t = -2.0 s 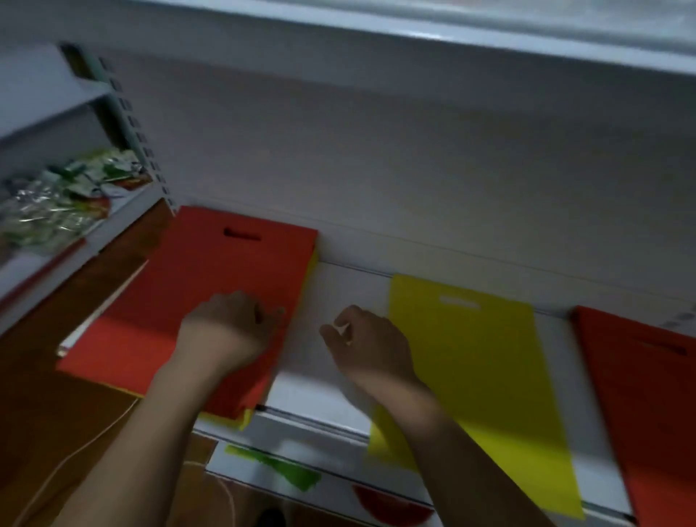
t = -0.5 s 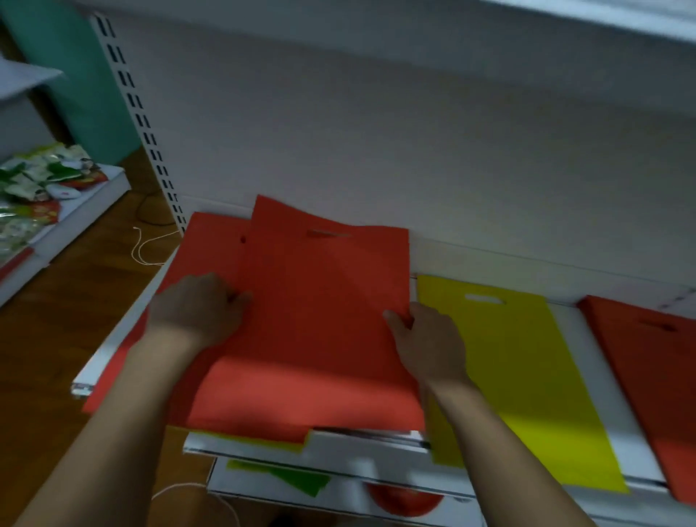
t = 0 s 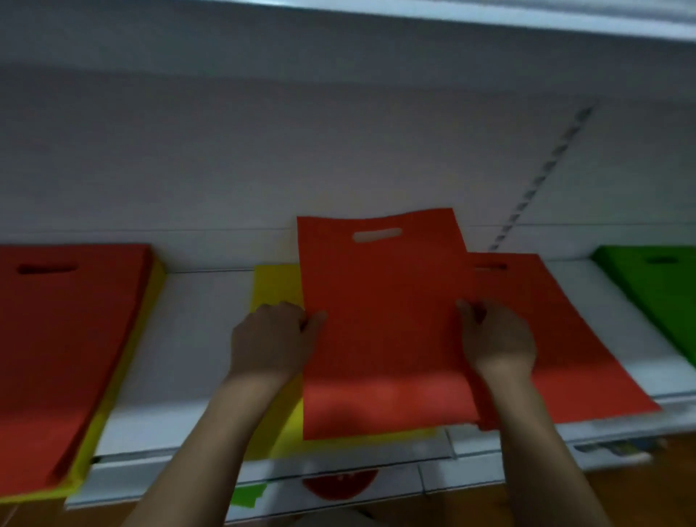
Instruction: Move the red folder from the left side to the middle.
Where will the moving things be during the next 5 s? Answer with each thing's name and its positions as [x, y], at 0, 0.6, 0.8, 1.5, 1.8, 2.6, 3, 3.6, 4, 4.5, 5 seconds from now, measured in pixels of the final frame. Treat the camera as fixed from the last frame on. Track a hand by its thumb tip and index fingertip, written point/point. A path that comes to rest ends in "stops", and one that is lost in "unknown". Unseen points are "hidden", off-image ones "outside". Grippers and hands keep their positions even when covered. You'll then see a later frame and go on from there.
red folder with handle slot: [386, 326] [505, 342] [500, 343] [507, 323] [507, 323] [507, 323] [507, 323] [507, 323] hidden hidden hidden
red folder with handle slot: [54, 353] [54, 353] [54, 353] [54, 353] [54, 353] [104, 348] [116, 356] [311, 337] [479, 336] [516, 337] [520, 333]
left hand: [326, 309]/[298, 335] [477, 326]/[435, 325] [475, 333]/[440, 330] [346, 322]/[327, 332] [131, 359]/[109, 382] outside outside [223, 330]/[195, 362] [419, 320]/[406, 334] [475, 322]/[437, 328] [446, 322]/[418, 330]
right hand: [463, 298]/[478, 307] [580, 319]/[601, 331] [578, 324]/[594, 332] [392, 314]/[400, 304] [217, 340]/[230, 325] [118, 351]/[145, 352] [135, 330]/[157, 344] [376, 301]/[391, 307] [545, 304]/[556, 316] [574, 314]/[584, 321] [534, 303]/[554, 291]

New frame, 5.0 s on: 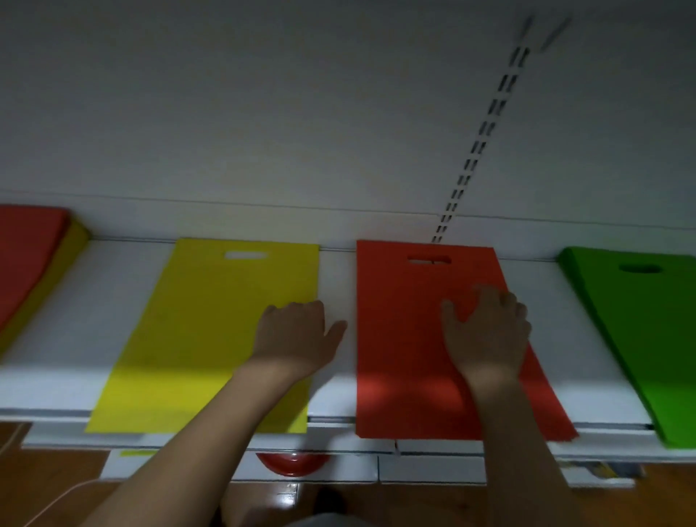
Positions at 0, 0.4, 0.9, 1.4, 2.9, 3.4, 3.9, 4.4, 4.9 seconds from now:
red folder with handle slot: [24, 250] [24, 250] outside outside [440, 336] [442, 338] [400, 335] stops
left hand: [344, 314]/[318, 320] [122, 313]/[100, 336] outside outside [377, 327]/[340, 328] [374, 315]/[342, 318] [134, 303]/[110, 325] outside outside
right hand: [448, 302]/[477, 292] [165, 308]/[188, 288] outside/[27, 314] outside/[15, 335] [513, 322]/[541, 334] [496, 312]/[533, 317] [179, 288]/[219, 279] outside/[17, 316] [12, 318]/[32, 325]

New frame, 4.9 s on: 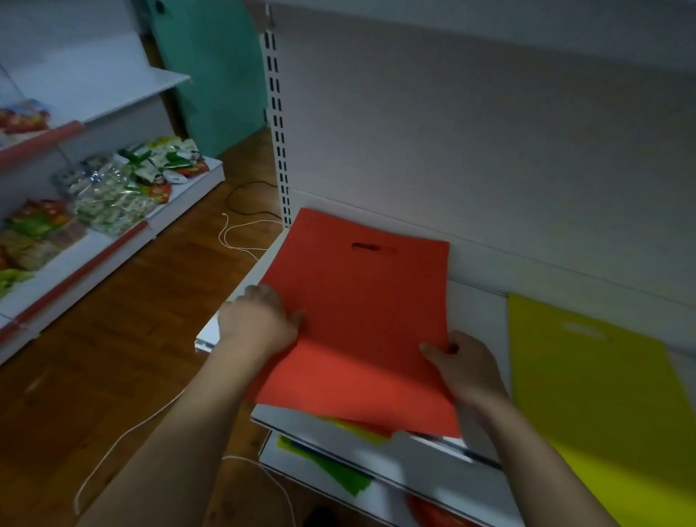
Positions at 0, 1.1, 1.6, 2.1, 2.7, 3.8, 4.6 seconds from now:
red folder with handle slot: [359, 326] outside outside outside outside stops
red folder with handle slot: hidden [609, 376] [609, 376] [609, 376] [609, 376] [368, 323] [650, 402]
left hand: [300, 306]/[265, 296] outside/[672, 411] outside outside [628, 382]/[586, 383] [313, 307]/[276, 303] [587, 372]/[558, 386]
right hand: [419, 342]/[431, 354] outside outside outside [662, 389]/[665, 370] [424, 328]/[440, 358] outside

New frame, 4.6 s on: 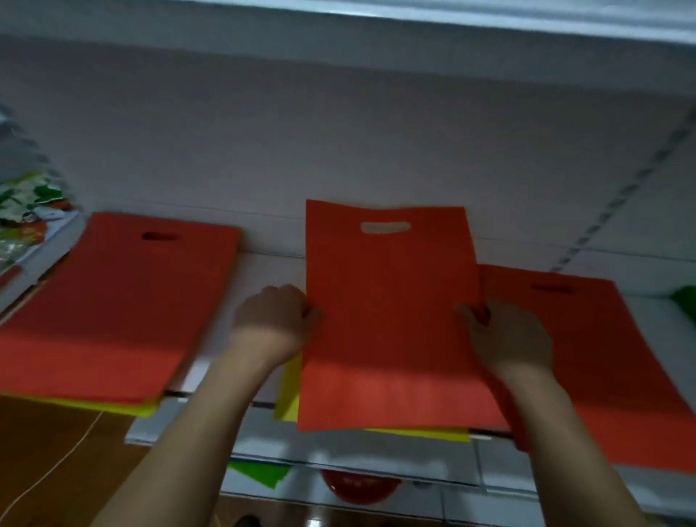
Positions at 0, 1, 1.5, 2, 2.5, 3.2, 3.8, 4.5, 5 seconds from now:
red folder with handle slot: [391, 317] [540, 365] [555, 345] [555, 345] [555, 345] [555, 345] [555, 345] hidden hidden
red folder with handle slot: [125, 304] [125, 304] [125, 304] [125, 304] [115, 306] [231, 319] [494, 353] [545, 364] [550, 341]
left hand: [321, 303]/[293, 320] [521, 348]/[488, 341] [439, 324]/[419, 328] [124, 308]/[104, 320] [61, 304]/[25, 303] [159, 296]/[145, 308] [437, 330]/[416, 350] [520, 345]/[484, 345] [448, 329]/[430, 340]
right hand: [458, 300]/[477, 310] [645, 359]/[666, 370] [486, 328]/[500, 316] [215, 312]/[241, 306] [197, 312]/[219, 322] [301, 295]/[319, 309] [586, 342]/[600, 366] [648, 353]/[660, 364] [504, 334]/[511, 322]

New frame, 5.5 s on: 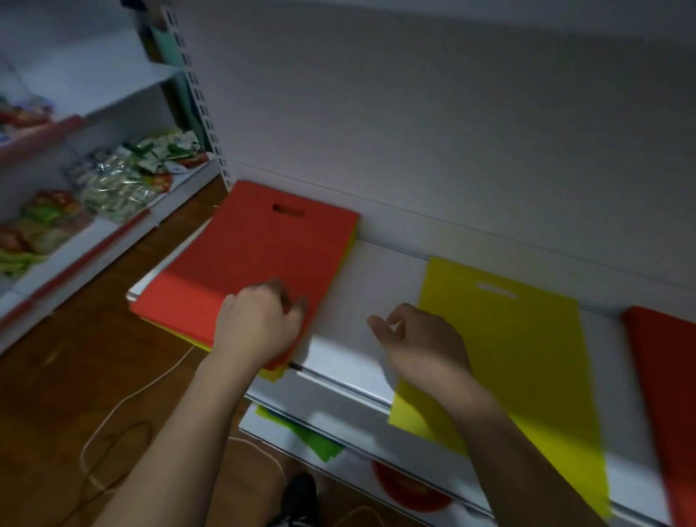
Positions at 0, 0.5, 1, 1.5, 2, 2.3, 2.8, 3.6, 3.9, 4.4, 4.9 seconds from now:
red folder with handle slot: [256, 266] [274, 280] [290, 290] [472, 343] outside outside outside [624, 343] stops
red folder with handle slot: hidden hidden hidden [435, 250] [435, 250] [435, 250] [435, 250] [435, 250] [238, 261] [265, 272] [371, 309]
left hand: [304, 291]/[281, 304] [203, 257]/[174, 256] [232, 265]/[212, 271] [412, 297]/[387, 318] [660, 412]/[631, 419] [694, 419]/[637, 396] [672, 402]/[627, 395] [284, 289]/[262, 296] [206, 276]/[182, 279] [223, 268]/[192, 264] [317, 286]/[291, 299]
right hand: [370, 316]/[385, 323] [301, 287]/[327, 292] [347, 277]/[354, 296] [571, 321]/[575, 340] outside outside outside [349, 299]/[369, 301] [285, 286]/[320, 308] [328, 290]/[342, 316] [455, 300]/[469, 316]

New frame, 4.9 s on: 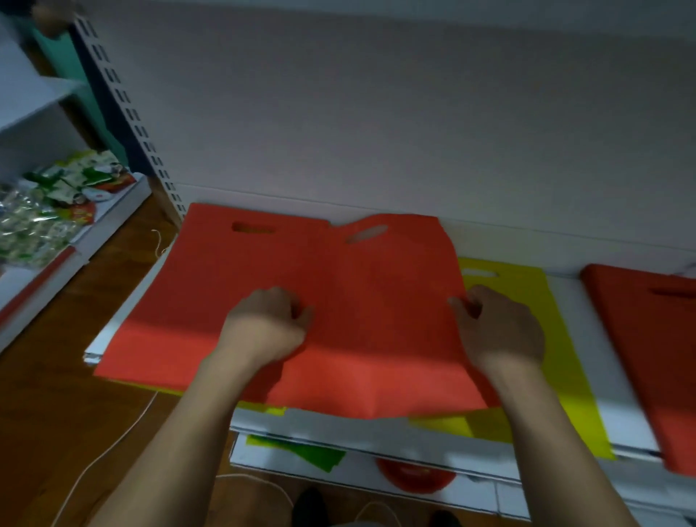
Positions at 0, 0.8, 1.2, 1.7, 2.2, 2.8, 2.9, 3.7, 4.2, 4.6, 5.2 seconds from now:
red folder with handle slot: [375, 317] outside outside outside outside outside outside outside outside hidden hidden
red folder with handle slot: [212, 291] [212, 291] [212, 291] [212, 291] [212, 291] [224, 298] [224, 300] [316, 316] [637, 357] outside outside
left hand: [312, 304]/[287, 323] [655, 363]/[618, 368] [663, 366]/[607, 358] [626, 348]/[590, 352] [417, 330]/[394, 350] [189, 314]/[165, 330] [178, 311]/[151, 322] [252, 294]/[220, 316] [539, 339]/[511, 351] [657, 364]/[614, 359] [653, 354]/[602, 348]
right hand: [452, 292]/[466, 305] outside outside outside [471, 319]/[477, 302] [278, 307]/[316, 315] [282, 308]/[315, 314] [389, 291]/[408, 304] [684, 332]/outside outside outside

